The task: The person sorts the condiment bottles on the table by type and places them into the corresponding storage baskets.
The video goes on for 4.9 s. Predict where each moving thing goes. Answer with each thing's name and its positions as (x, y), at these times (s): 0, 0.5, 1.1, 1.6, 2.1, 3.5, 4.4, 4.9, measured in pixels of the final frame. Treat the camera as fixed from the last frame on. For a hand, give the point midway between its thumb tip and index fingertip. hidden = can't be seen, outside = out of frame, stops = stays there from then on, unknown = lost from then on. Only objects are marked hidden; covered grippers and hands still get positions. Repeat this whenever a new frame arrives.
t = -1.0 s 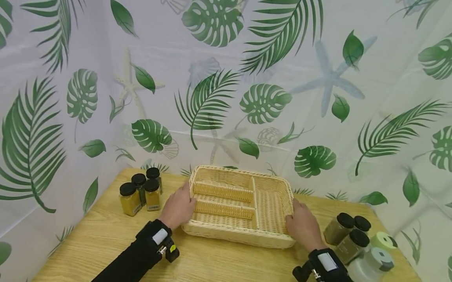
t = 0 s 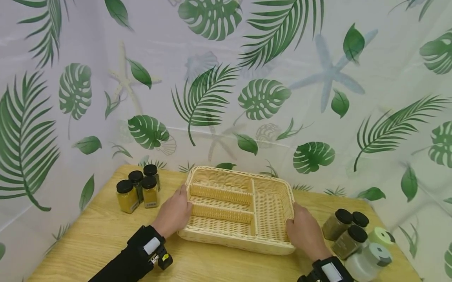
wicker basket with dividers: (239, 209) (238, 220) (238, 232) (237, 234) stops
brown spice jar with black lid: (337, 224) (337, 224) (337, 224) (337, 224) (337, 224) (337, 224) (327, 224) (319, 206)
left hand: (198, 187) (194, 197) (191, 207) (189, 211) stops
right hand: (294, 203) (295, 214) (299, 228) (300, 232) (299, 230) (332, 210) (331, 210) (322, 193)

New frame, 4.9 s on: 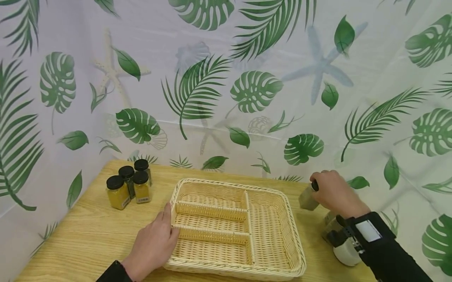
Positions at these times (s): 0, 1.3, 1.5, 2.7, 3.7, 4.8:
brown spice jar with black lid: (310, 196) (212, 188) (203, 187) (191, 189) stops
right hand: (312, 184) (218, 175) (211, 176) (198, 179) (202, 174) (288, 175)

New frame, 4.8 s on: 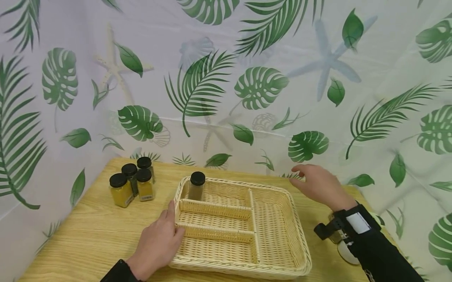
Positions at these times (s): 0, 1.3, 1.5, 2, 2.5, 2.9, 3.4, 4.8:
brown spice jar with black lid: (342, 210) (342, 210) (342, 210) (335, 209) (324, 201) (311, 192) (293, 186) (234, 189)
right hand: (292, 173) (340, 196) (341, 197) (338, 201) (327, 190) (314, 183) (296, 176) (237, 179)

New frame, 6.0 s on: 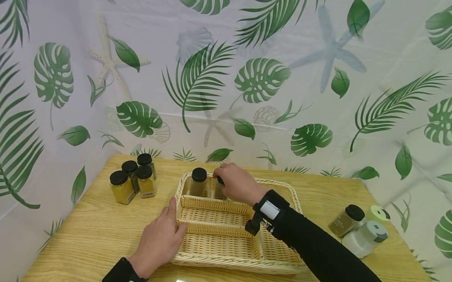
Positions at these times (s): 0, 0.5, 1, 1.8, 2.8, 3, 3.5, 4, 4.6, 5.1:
right hand: (226, 178) (225, 178) (226, 178) (250, 175) (307, 186) (315, 188) (335, 195) (344, 202) (344, 205) (339, 199)

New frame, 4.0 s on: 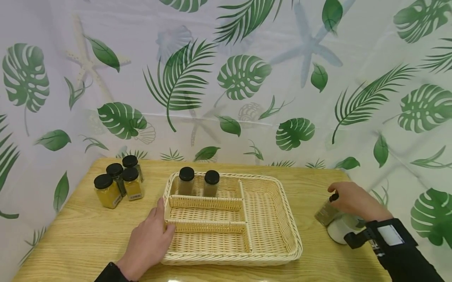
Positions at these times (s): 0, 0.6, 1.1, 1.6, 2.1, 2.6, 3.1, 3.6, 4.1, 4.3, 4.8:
brown spice jar with black lid: (328, 211) (326, 210) (322, 205) (310, 188) (292, 181) (273, 178) (250, 177) (237, 177) (232, 181) (232, 183) (232, 185)
right hand: (327, 192) (327, 195) (323, 190) (312, 177) (294, 169) (275, 167) (255, 166) (242, 167) (240, 171) (239, 173) (237, 176)

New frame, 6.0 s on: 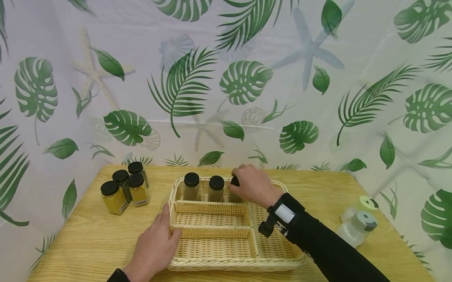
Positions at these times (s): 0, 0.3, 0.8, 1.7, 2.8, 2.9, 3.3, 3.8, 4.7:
white shaker with light green lid: (360, 208) (360, 208) (360, 208) (360, 208) (360, 208) (360, 208) (360, 208) (358, 212) (350, 201)
right hand: (238, 180) (242, 175) (270, 172) (325, 182) (354, 193) (355, 194) (355, 195) (354, 196) (339, 184)

